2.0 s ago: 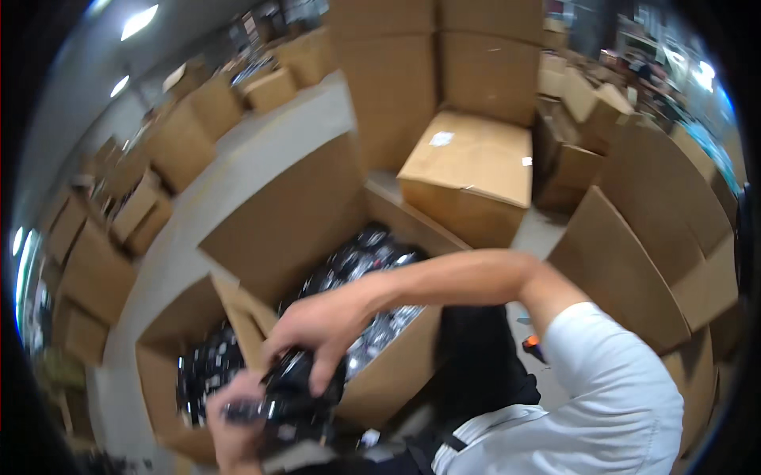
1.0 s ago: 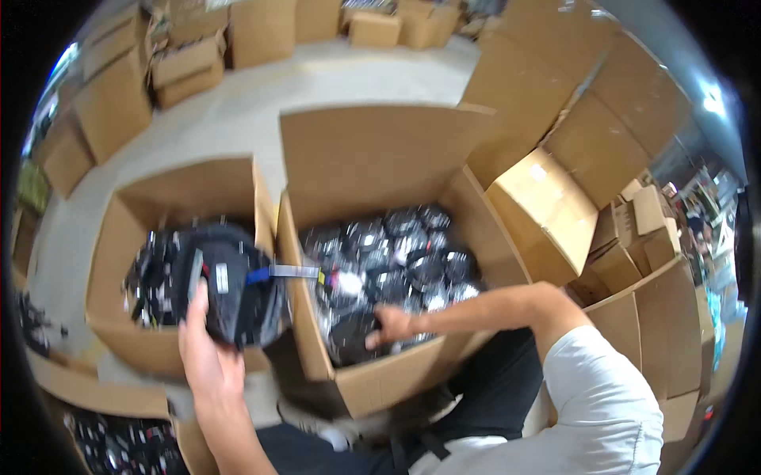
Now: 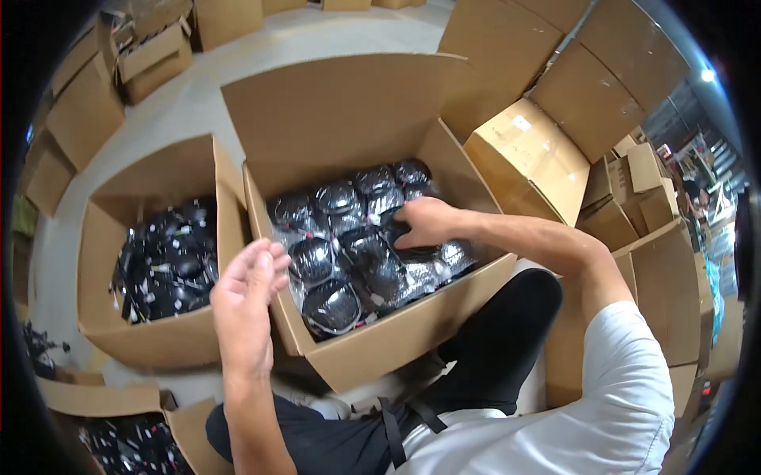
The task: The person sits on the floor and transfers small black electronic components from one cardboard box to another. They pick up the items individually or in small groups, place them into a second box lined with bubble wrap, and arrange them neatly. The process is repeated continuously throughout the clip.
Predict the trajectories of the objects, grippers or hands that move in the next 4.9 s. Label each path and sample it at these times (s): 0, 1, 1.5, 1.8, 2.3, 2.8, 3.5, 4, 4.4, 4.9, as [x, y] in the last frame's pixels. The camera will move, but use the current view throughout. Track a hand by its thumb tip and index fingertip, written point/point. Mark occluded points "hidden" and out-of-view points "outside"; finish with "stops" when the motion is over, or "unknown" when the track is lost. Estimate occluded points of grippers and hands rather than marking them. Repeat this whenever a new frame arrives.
black wired electronic component: [408, 233] [387, 221] stops
black wired electronic component: hidden hidden hidden hidden outside outside [247, 347] [358, 276] [423, 182] [420, 265]
black wired electronic component: hidden hidden outside outside [182, 466] outside [212, 392] [343, 304] [290, 276] [270, 278]
left hand: [266, 254]/[272, 243] [229, 374]/[222, 345] outside outside outside outside [144, 349]/[162, 335] [312, 234]/[310, 196] [242, 223]/[239, 215] [240, 229]/[236, 223]
right hand: [398, 245]/[402, 229] [406, 282]/[402, 267] [379, 289]/[390, 289] [386, 289]/[396, 290] [379, 293]/[385, 291] [366, 291]/[370, 288] [315, 374]/[252, 332] [422, 242]/[338, 251] [425, 196]/[416, 168] [427, 250]/[423, 250]

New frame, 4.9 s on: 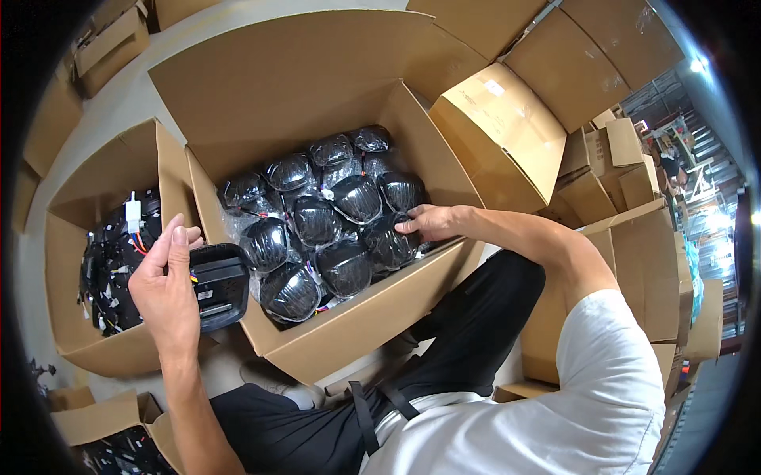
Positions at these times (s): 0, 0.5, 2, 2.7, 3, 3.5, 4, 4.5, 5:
black wired electronic component: [212, 286] [252, 275] [426, 228] [427, 222] stops
left hand: [180, 228]/[180, 217] [171, 220]/[187, 203] [345, 293]/[330, 256] [138, 473]/[118, 446] [267, 458]/[266, 455] [308, 452]/[309, 453] outside outside outside
right hand: [395, 224]/[392, 224] [384, 226]/[393, 214] [426, 226]/[428, 207] [407, 194]/[389, 168] [409, 188]/[392, 160] [411, 196]/[409, 187] [255, 353]/[248, 335] [237, 474]/[234, 473] outside

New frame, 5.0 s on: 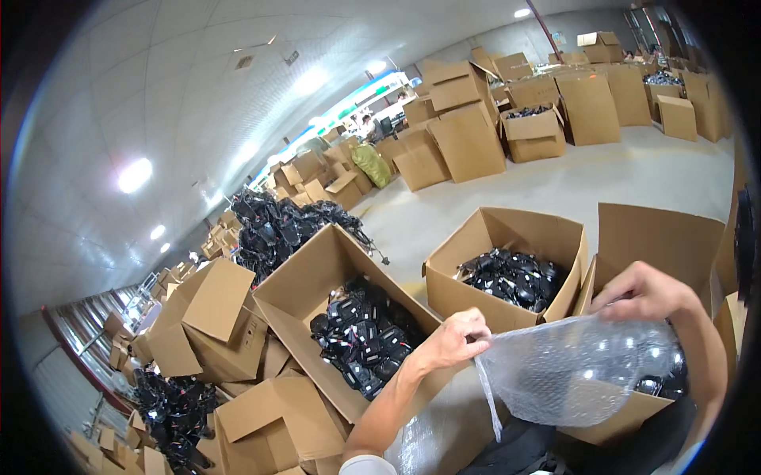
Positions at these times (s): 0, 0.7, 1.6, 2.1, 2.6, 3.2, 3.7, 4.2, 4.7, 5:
bubble wrap sheet: [577, 368] [659, 291] [632, 345] [648, 321] [648, 288] [631, 343] stops
black wired electronic component: hidden hidden hidden hidden hidden hidden hidden [371, 355] [388, 356] [386, 348]
left hand: [489, 346]/[488, 338] [619, 320]/[626, 289] [582, 366]/[585, 356] [610, 280]/[610, 277] [582, 323]/[583, 322] [587, 391]/[589, 384] [439, 322]/[440, 322] [361, 358]/[363, 358] [398, 341]/[389, 349] [391, 339]/[388, 340]
right hand: [607, 321]/[595, 312] [692, 276]/[691, 269] [622, 395]/[626, 378] [682, 303]/[682, 303] [688, 335]/[687, 334] [662, 392]/[665, 379] [580, 396]/[586, 383] stops

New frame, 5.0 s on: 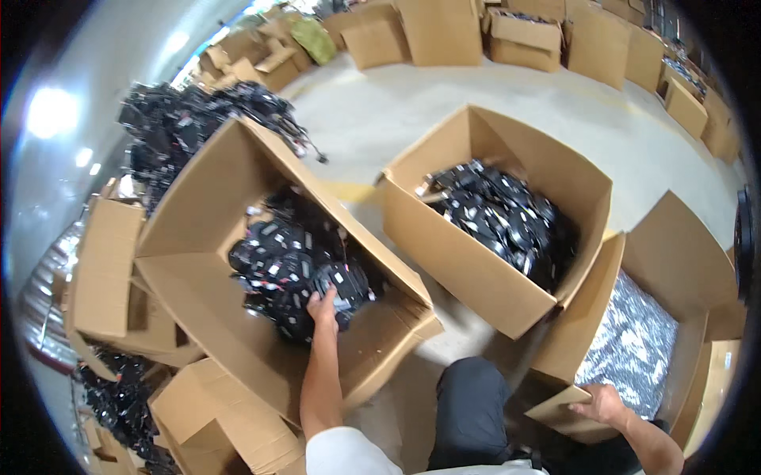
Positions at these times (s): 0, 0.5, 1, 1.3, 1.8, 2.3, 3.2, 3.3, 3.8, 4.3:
black wired electronic component: [331, 297] [552, 330] [681, 312] [626, 293] [616, 283] [620, 284] [629, 287] stops
black wired electronic component: [346, 285] [492, 324] [596, 252] [580, 246] [579, 251] [639, 302] [630, 295] [647, 295] stops
left hand: [337, 284]/[333, 283] [466, 325]/[481, 309] [600, 250]/[601, 241] [585, 251]/[586, 250] [571, 244]/[569, 240] [625, 281]/[629, 262] [598, 291]/[595, 287] [576, 294]/[574, 286] [290, 286]/[282, 295] [290, 266]/[288, 275]
right hand: [574, 410]/[582, 392] [554, 323]/[536, 314] [676, 305]/[664, 293] [642, 285]/[636, 284] [620, 279]/[626, 281] [654, 301]/[632, 292] [643, 296]/[643, 299] [653, 300]/[658, 300] [617, 356]/[619, 352] [602, 370]/[603, 375]

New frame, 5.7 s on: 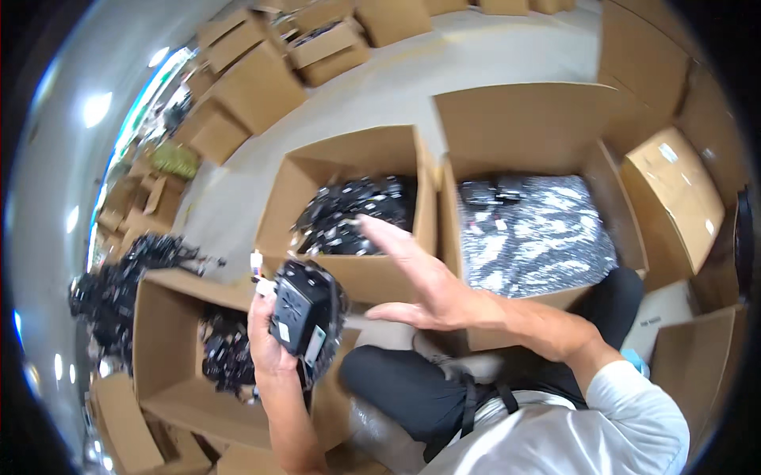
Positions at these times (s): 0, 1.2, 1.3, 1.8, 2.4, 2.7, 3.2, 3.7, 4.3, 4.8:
black wired electronic component: [323, 321] [535, 186] [542, 184] stops
black wired electronic component: [295, 311] [473, 223] [476, 209] [504, 154] [580, 167] [578, 191] [576, 181] stops
black wired electronic component: hidden hidden hidden hidden hidden hidden hidden [301, 381] [305, 397] [273, 386]
black wired electronic component: hidden hidden hidden hidden hidden hidden hidden hidden [303, 384] [276, 368]
left hand: [268, 297]/[277, 278] [388, 206]/[418, 220] [401, 204]/[433, 219] [433, 198]/[464, 219] [474, 199]/[505, 202] [499, 201]/[521, 198] [293, 363]/[289, 361] [314, 388]/[305, 380] [296, 403]/[290, 406] [260, 391]/[259, 393]
right hand: [376, 313]/[364, 251] [538, 175]/[543, 177] [515, 193]/[503, 215] [528, 173]/[493, 178] [585, 169]/[587, 170] [598, 185]/[597, 190] [578, 214]/[576, 211] [553, 275]/[554, 274] [550, 277]/[551, 275] [508, 281]/[509, 274]

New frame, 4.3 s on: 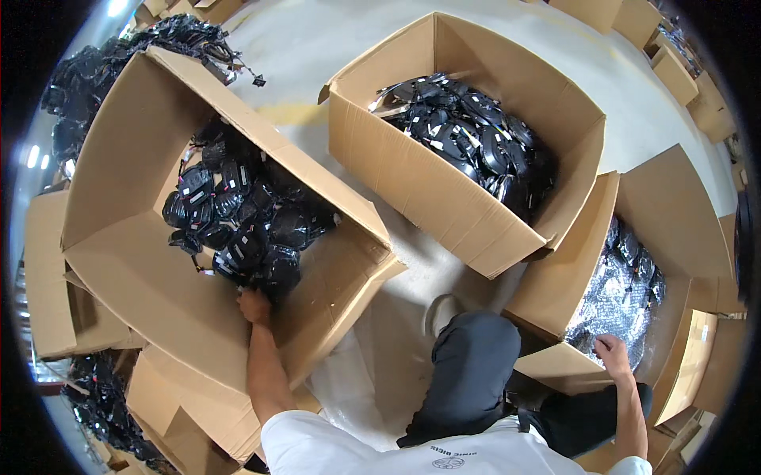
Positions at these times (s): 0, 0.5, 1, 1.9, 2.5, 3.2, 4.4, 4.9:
black wired electronic component: [271, 283] [256, 280] [516, 262] [607, 270] [571, 260] [607, 279] stops
black wired electronic component: [279, 268] [276, 262] [561, 257] [590, 239] [599, 245] [620, 280] [621, 288] [621, 288]
left hand: [259, 288]/[250, 288] [238, 288]/[235, 291] [545, 254]/[531, 254] [601, 254]/[595, 209] [606, 245]/[601, 216] [609, 259]/[603, 228] [283, 291]/[276, 250] [265, 294]/[267, 274]
right hand: [597, 344]/[597, 341] [593, 336]/[594, 328] [631, 332]/[626, 289] [635, 277]/[629, 266] [590, 266]/[600, 259] [636, 291]/[625, 276] [591, 340]/[591, 340] [588, 338]/[589, 338]

